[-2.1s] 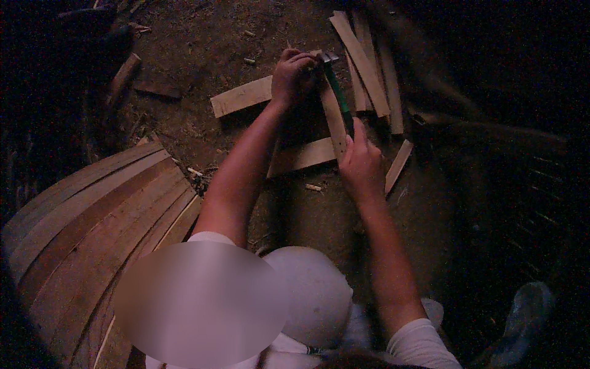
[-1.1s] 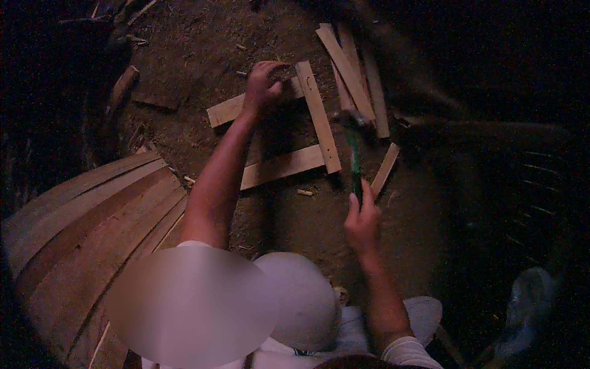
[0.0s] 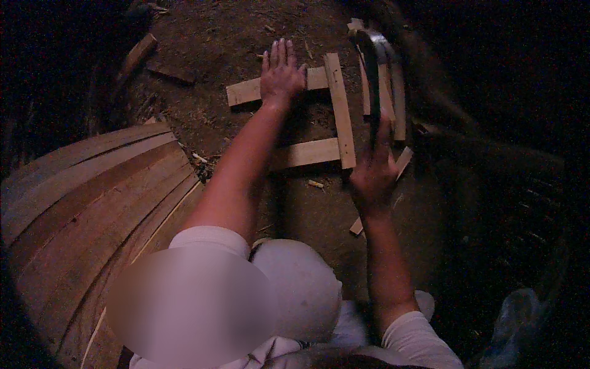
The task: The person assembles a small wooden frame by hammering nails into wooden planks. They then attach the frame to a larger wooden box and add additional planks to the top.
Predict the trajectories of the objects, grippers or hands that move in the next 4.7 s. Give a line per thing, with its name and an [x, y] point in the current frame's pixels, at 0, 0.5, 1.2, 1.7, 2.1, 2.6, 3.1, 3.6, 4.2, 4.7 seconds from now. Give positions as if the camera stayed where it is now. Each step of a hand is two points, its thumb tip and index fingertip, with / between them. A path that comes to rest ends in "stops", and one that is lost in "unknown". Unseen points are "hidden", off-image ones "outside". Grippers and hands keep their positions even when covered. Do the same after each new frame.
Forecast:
green-handled claw hammer: [373, 92] [371, 123] [350, 152] [353, 108] [358, 94] [350, 97] [379, 96] [407, 213] [393, 214] [418, 201]
small three-plank wooden frame: [302, 116] [301, 117] [296, 125] [296, 122] [298, 119] [299, 118] [299, 116] [291, 118] [278, 125] [292, 130]
left hand: [304, 66]/[289, 43] [298, 68]/[284, 46] [318, 76]/[321, 68] [319, 73]/[326, 66] [318, 77]/[329, 66] [320, 79]/[329, 66] [325, 77]/[331, 66] [292, 89]/[293, 64] [307, 88]/[291, 52] [319, 103]/[303, 66]
right hand: [365, 145]/[382, 114] [363, 156]/[373, 144] [350, 186]/[354, 179] [358, 152]/[364, 139] [359, 138]/[367, 121] [356, 136]/[366, 116] [374, 146]/[383, 131] [404, 245]/[410, 234] [395, 247]/[398, 237] [419, 241]/[420, 230]

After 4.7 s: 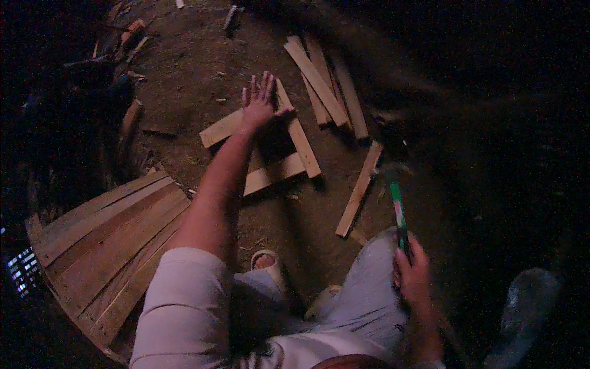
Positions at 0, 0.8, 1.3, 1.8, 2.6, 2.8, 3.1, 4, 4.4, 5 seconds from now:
green-handled claw hammer: [398, 208] [334, 105] [318, 100] [320, 92] [317, 87] [305, 95] [304, 92] [299, 96] [304, 80] [312, 77]
small three-plank wooden frame: [267, 143] [269, 134] [263, 138] [260, 136] [259, 135] [259, 134] [259, 131] [260, 131] hidden hidden
left hand: [290, 113]/[270, 78] [300, 104]/[273, 67] [287, 85]/[283, 79] [283, 82]/[274, 71] [281, 81]/[274, 73] [280, 79]/[274, 72] [281, 78]/[273, 71] [293, 119]/[257, 90] unknown
right hand: [398, 252]/[402, 239] [339, 141]/[344, 127] [343, 139]/[339, 111] [345, 135]/[329, 103] [336, 131]/[326, 99] [338, 133]/[327, 100] [333, 130]/[323, 96] [323, 132]/[315, 103] [319, 125]/[316, 97] [322, 120]/[328, 107]

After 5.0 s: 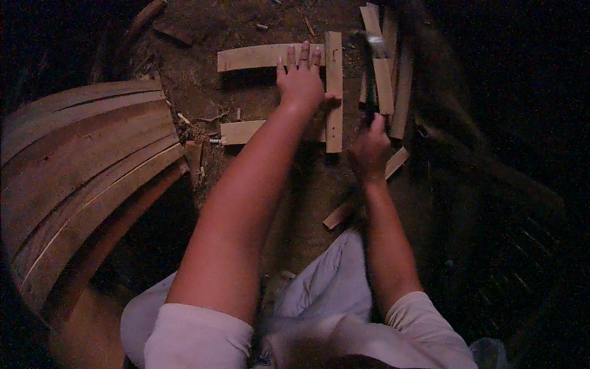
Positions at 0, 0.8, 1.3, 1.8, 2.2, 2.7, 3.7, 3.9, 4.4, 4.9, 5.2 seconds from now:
green-handled claw hammer: [371, 81] [383, 87] [369, 79] [358, 87] [363, 78] [357, 79] [359, 79] [392, 112] [364, 146] [348, 124] [390, 136]
small three-plank wooden frame: hidden [293, 92] [294, 91] [295, 90] [296, 90] hidden hidden [296, 100] [277, 103] [281, 66] [302, 51]
right hand: [362, 123]/[371, 114] [364, 119]/[374, 109] [364, 118]/[372, 110] [363, 121]/[368, 117] [366, 117]/[371, 111] [364, 110]/[370, 105] [363, 109]/[370, 112] [383, 145]/[387, 143] [362, 173]/[372, 167] [341, 142]/[343, 141] [378, 158]/[379, 162]

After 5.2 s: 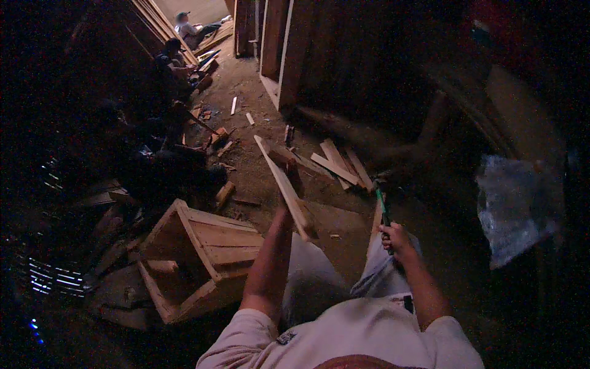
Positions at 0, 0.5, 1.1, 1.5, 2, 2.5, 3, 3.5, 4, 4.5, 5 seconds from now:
green-handled claw hammer: [383, 208] [411, 231] [381, 218] [403, 215] [392, 225] [382, 237] [340, 187] [334, 190] [332, 203] [341, 196] [339, 211]
small three-plank wooden frame: [286, 184] [298, 200] [316, 216] [344, 204] [355, 202] [335, 226] [327, 228] stops
left hand: [293, 175]/[290, 166] [318, 176]/[326, 170] [334, 187]/[347, 187] [299, 196]/[317, 196] [336, 220]/[325, 211] [319, 228]/[307, 216] [314, 226]/[303, 212] [309, 230]/[298, 215] [310, 230]/[300, 214] stops
right hand: [382, 228]/[385, 230] [404, 248]/[408, 254] [378, 252]/[380, 246] [391, 242]/[392, 237] [385, 245]/[387, 242] [382, 264]/[383, 262] [347, 206]/[349, 200] [343, 207]/[343, 196] [343, 214]/[344, 201] [348, 220]/[351, 210] [352, 228]/[353, 220]

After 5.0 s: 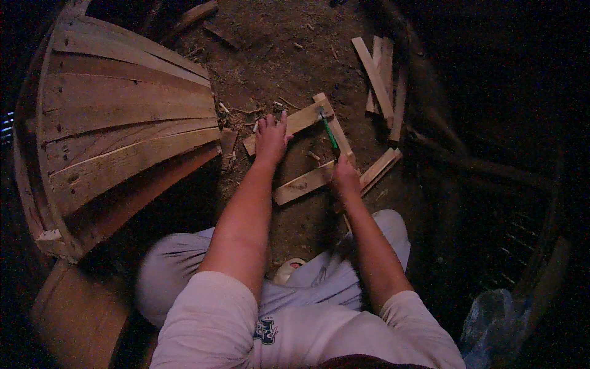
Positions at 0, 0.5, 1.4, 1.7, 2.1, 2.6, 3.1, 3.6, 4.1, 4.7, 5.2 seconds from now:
green-handled claw hammer: [331, 137] [347, 124] [355, 132] [349, 131] [355, 131] [352, 128] [404, 157] [373, 138] [369, 142] [359, 151] [371, 137]
small three-plank wooden frame: [301, 149] [300, 146] [304, 145] [304, 144] [304, 145] [307, 144] [305, 122] [299, 120] [302, 118] [306, 117] [302, 112]
left hand: [288, 138]/[284, 113] [286, 137]/[281, 113] [287, 136]/[283, 111] [287, 135]/[284, 110] [288, 135]/[283, 109] [287, 135]/[285, 111] [297, 132]/[290, 108] [300, 156]/[307, 134] [303, 159]/[310, 135] [311, 156]/[314, 131] [310, 152]/[310, 127]
right hand: [337, 165]/[342, 156] [346, 156]/[347, 150] [353, 157]/[354, 153] [348, 158]/[353, 153] [349, 158]/[355, 148] [357, 161]/[361, 150] [398, 188]/[396, 186] [371, 163]/[374, 151] [369, 169]/[372, 165] [363, 176]/[369, 166] [371, 165]/[372, 162]

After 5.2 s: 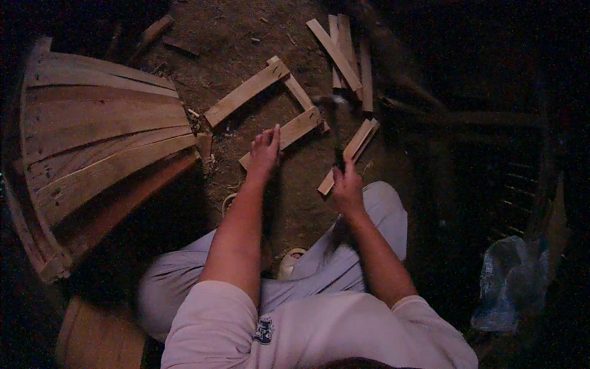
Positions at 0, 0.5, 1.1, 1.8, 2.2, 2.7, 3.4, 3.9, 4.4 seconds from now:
green-handled claw hammer: [336, 137] [367, 129] [352, 138] [333, 140] [333, 139] [345, 127] [391, 149] stops
small three-plank wooden frame: [269, 113] [270, 109] [271, 109] [272, 108] [272, 103] [279, 84] [293, 53] [320, 51] [326, 51]
left hand: [279, 153]/[277, 128] [280, 150]/[277, 126] [282, 149]/[278, 126] [281, 147]/[277, 124] [278, 146]/[275, 120] [272, 101]/[265, 97] [279, 48]/[279, 63] [275, 46]/[280, 60] [278, 48]/[287, 58]
right hand: [339, 167]/[342, 163] [352, 159]/[351, 160] [339, 167]/[345, 161] [339, 168]/[346, 157] [333, 164]/[342, 151] [330, 150]/[339, 137] [337, 161]/[355, 130] [372, 171]/[373, 148] [371, 156]/[374, 138]

